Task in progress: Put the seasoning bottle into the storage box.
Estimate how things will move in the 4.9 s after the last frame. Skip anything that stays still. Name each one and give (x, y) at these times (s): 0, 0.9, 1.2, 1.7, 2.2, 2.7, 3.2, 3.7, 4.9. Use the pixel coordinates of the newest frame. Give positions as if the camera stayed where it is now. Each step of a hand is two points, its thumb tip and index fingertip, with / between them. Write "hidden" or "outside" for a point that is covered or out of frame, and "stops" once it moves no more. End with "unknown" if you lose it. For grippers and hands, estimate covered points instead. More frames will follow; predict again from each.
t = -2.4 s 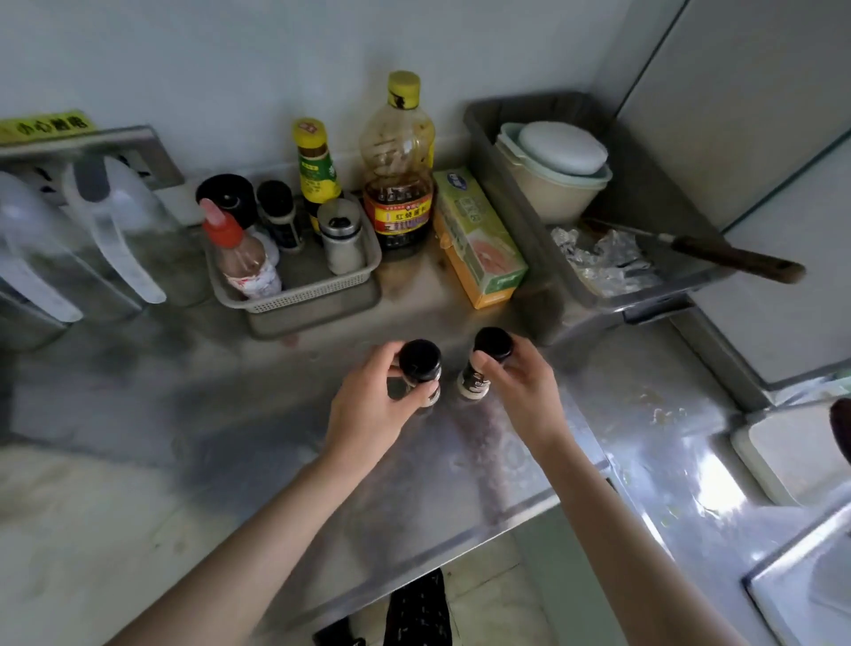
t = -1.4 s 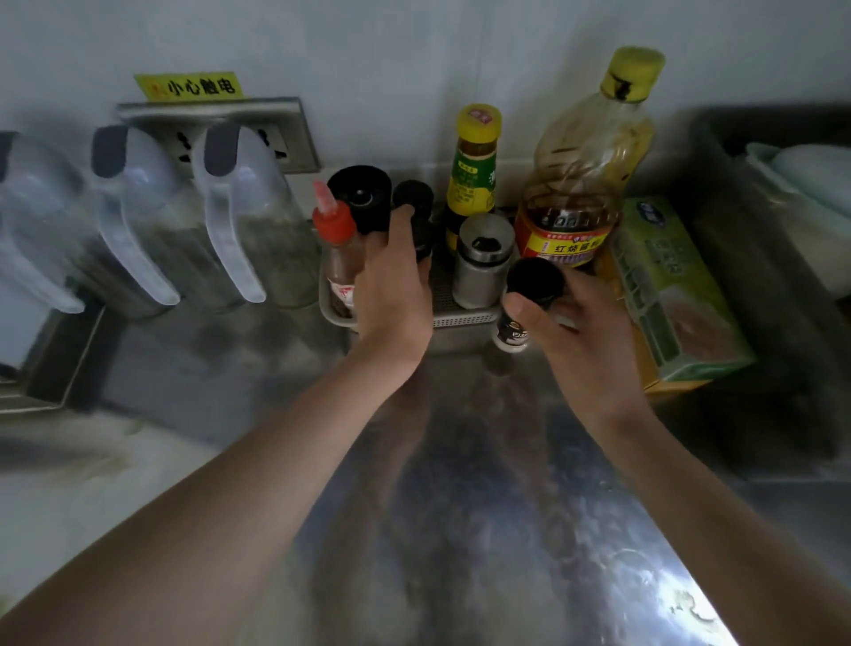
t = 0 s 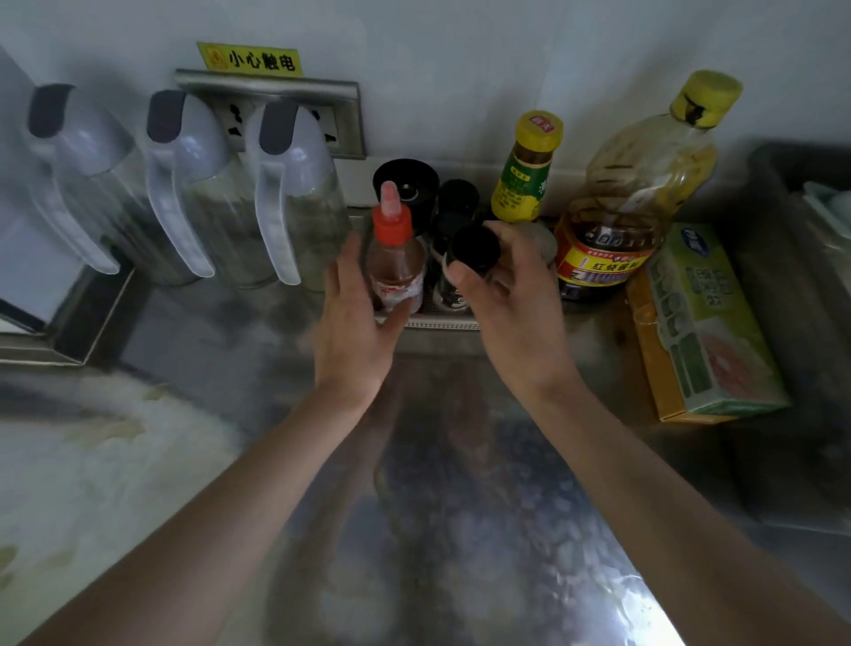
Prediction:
black-capped glass seasoning bottle: (447, 234) (447, 234) (447, 234) (444, 220) (451, 216) (446, 213) (456, 223) (440, 227) (440, 227)
black-capped seasoning bottle with dark label: (464, 268) (448, 270) (444, 269) (443, 285) (443, 285) (443, 285) (443, 285) (456, 275) (452, 283)
left hand: (414, 296)/(365, 232) (410, 302)/(368, 241) (419, 292)/(376, 243) (408, 293)/(379, 241) (404, 295)/(379, 242) (406, 295)/(380, 243) (415, 291)/(382, 241) (415, 286)/(390, 236) (414, 289)/(388, 248)
right hand: (452, 264)/(478, 225) (433, 256)/(456, 236) (430, 244)/(462, 223) (433, 206)/(444, 199) (445, 217)/(453, 201) (438, 220)/(442, 213) (448, 222)/(457, 186) (449, 274)/(459, 227) (454, 190)/(456, 171)

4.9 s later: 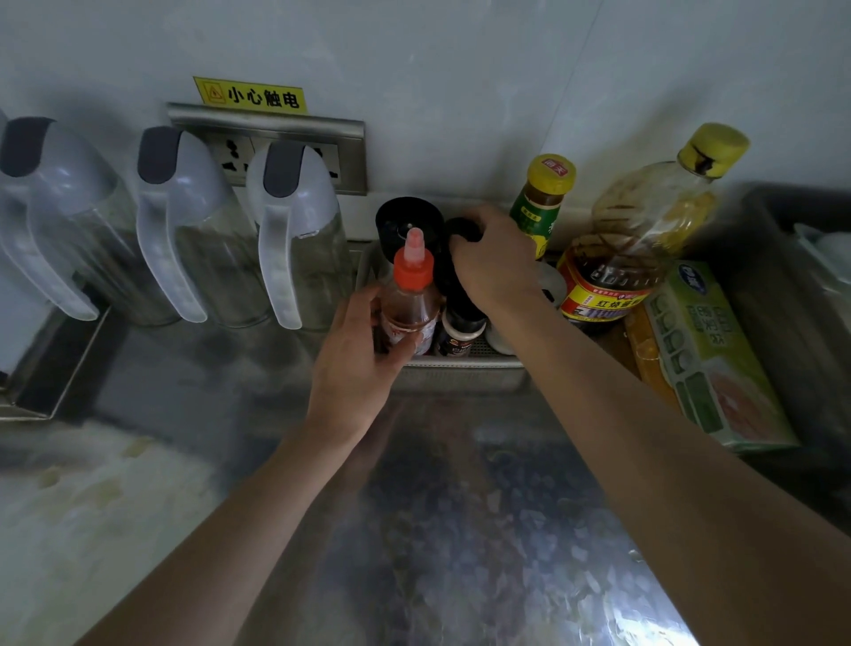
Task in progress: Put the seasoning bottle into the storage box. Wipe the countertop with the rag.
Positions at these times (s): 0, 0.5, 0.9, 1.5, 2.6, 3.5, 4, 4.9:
left hand: (421, 331)/(392, 287) (413, 351)/(386, 302) outside/(468, 618) outside unknown
right hand: (460, 229)/(460, 209) (496, 285)/(503, 242) outside unknown

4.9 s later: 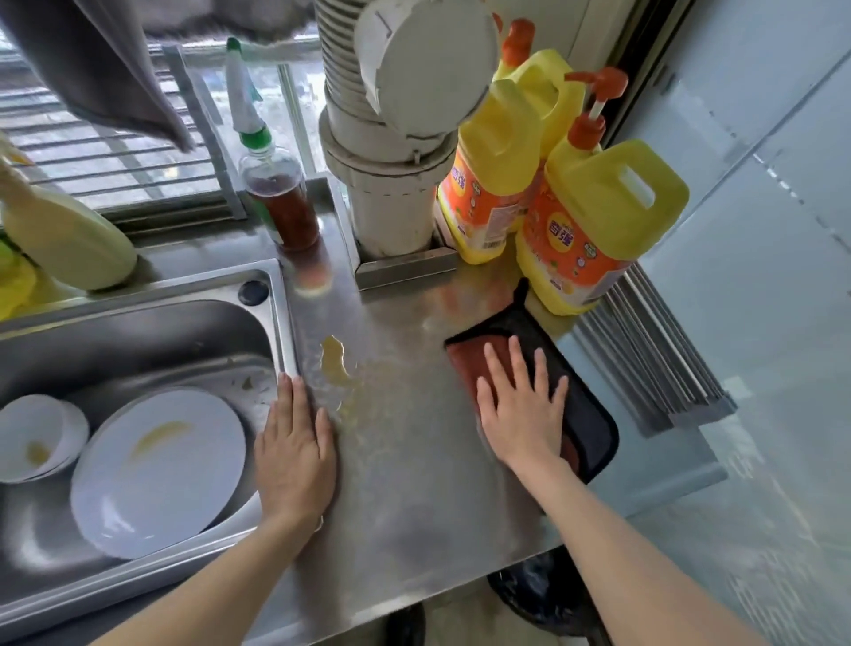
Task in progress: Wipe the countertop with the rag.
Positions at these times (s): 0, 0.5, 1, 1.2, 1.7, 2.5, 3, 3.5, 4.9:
red and gray rag with black trim: (532, 389) (513, 382) (453, 391) (459, 343) (407, 362) (388, 332) (416, 481) (295, 558) (325, 552)
left hand: (318, 411)/(294, 379) (324, 412)/(298, 376) (315, 409)/(299, 376) (311, 411)/(298, 378) (250, 454)/(248, 428) (245, 475)/(245, 472) (177, 506)/(189, 491) outside outside
right hand: (483, 380)/(491, 343) (464, 387)/(458, 349) (397, 409)/(389, 372) (396, 324)/(401, 289) (336, 370)/(335, 335) (315, 334)/(319, 306) (357, 472)/(320, 478) (173, 616)/(214, 540) (208, 584)/(243, 519)

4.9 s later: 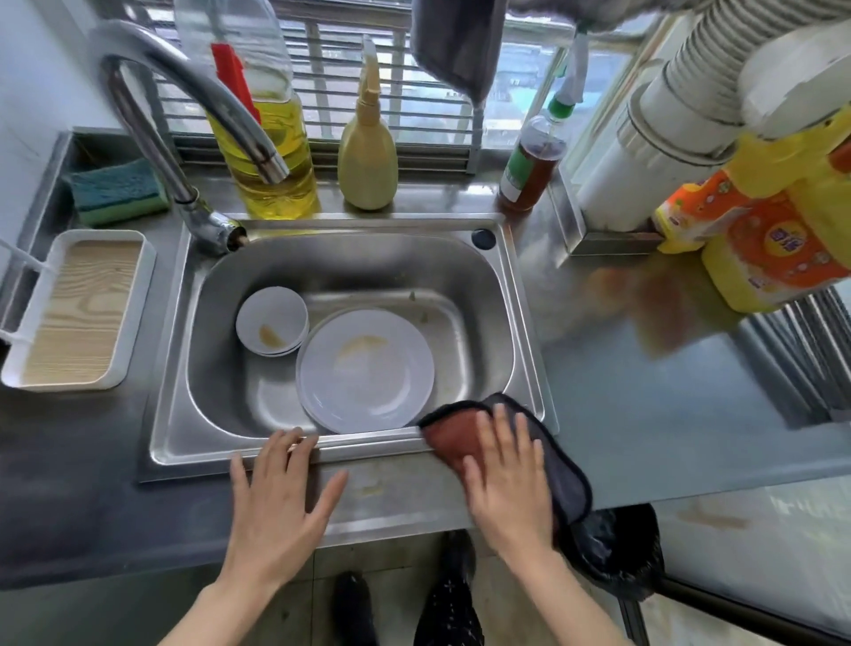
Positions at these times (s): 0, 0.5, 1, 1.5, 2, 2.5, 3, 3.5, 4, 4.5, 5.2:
red and gray rag with black trim: (508, 464) (536, 305) (514, 265) (520, 274) (554, 407) (371, 479) (361, 475) (228, 490) (121, 499) (117, 496) (97, 519)
left hand: (343, 475)/(318, 432) (413, 406)/(396, 409) (405, 416)/(398, 424) (404, 413)/(395, 424) (405, 483)/(332, 449) (319, 538)/(226, 517) (403, 442)/(356, 428) (284, 458)/(233, 439) (166, 458)/(107, 447) (166, 457)/(119, 434) (134, 511)/(114, 479)
right hand: (469, 457)/(483, 416) (496, 303)/(489, 273) (487, 273)/(485, 243) (490, 284)/(484, 247) (509, 402)/(519, 368) (316, 495)/(328, 442) (440, 425)/(445, 404) (423, 438)/(440, 415) (316, 473)/(317, 436) (313, 474)/(316, 435) (175, 478)/(169, 431)

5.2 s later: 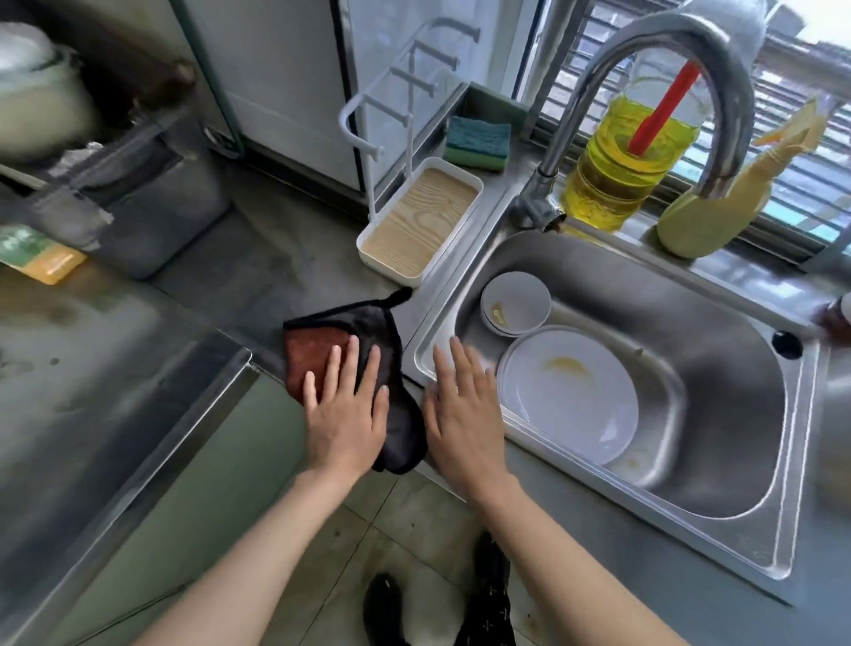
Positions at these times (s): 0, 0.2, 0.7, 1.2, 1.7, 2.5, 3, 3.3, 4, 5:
red and gray rag with black trim: (356, 378) (303, 343) (312, 323) (319, 334) (300, 323) (285, 263) (282, 254) (257, 283) (147, 368) (54, 440)
left hand: (384, 391)/(374, 356) (326, 334)/(313, 304) (340, 318)/(333, 288) (347, 333)/(340, 299) (231, 334)/(230, 309) (202, 346)/(198, 322) (198, 342)/(198, 320) (202, 349)/(196, 321) outside outside
right hand: (430, 387)/(438, 348) (398, 393)/(404, 350) (398, 396)/(403, 353) (397, 394)/(403, 350) (322, 342)/(326, 312) (243, 276)/(234, 244) (237, 257)/(248, 215) (217, 284)/(218, 254) (125, 399)/(97, 383) (10, 479)/outside

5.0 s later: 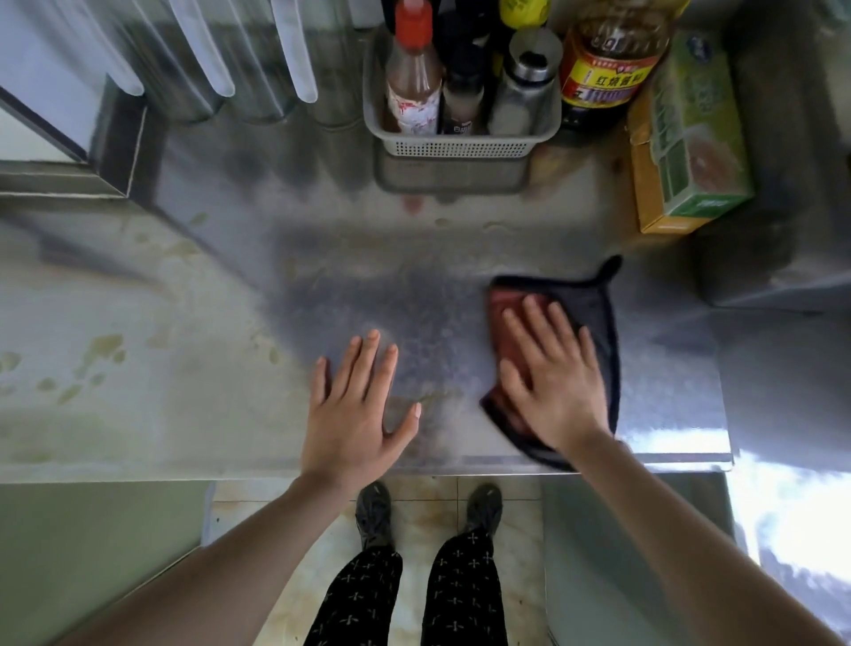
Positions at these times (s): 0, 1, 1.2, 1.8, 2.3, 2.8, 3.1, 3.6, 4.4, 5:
red and gray rag with black trim: (553, 366) (564, 261) (521, 234) (434, 269) (456, 287) (493, 392) (408, 398) (337, 399) (358, 317) (296, 256)
left hand: (413, 402)/(385, 349) (421, 410)/(385, 350) (419, 409)/(385, 349) (419, 412)/(385, 347) (413, 406)/(383, 352) (364, 405)/(339, 350) (220, 405)/(193, 364) (220, 406)/(198, 362) stops
right hand: (506, 359)/(512, 310) (516, 259)/(521, 216) (463, 226)/(482, 187) (404, 300)/(373, 269) (433, 318)/(399, 285) (446, 396)/(445, 340) (349, 398)/(376, 348) (272, 406)/(308, 355) (311, 314)/(315, 266) (258, 279)/(236, 248)

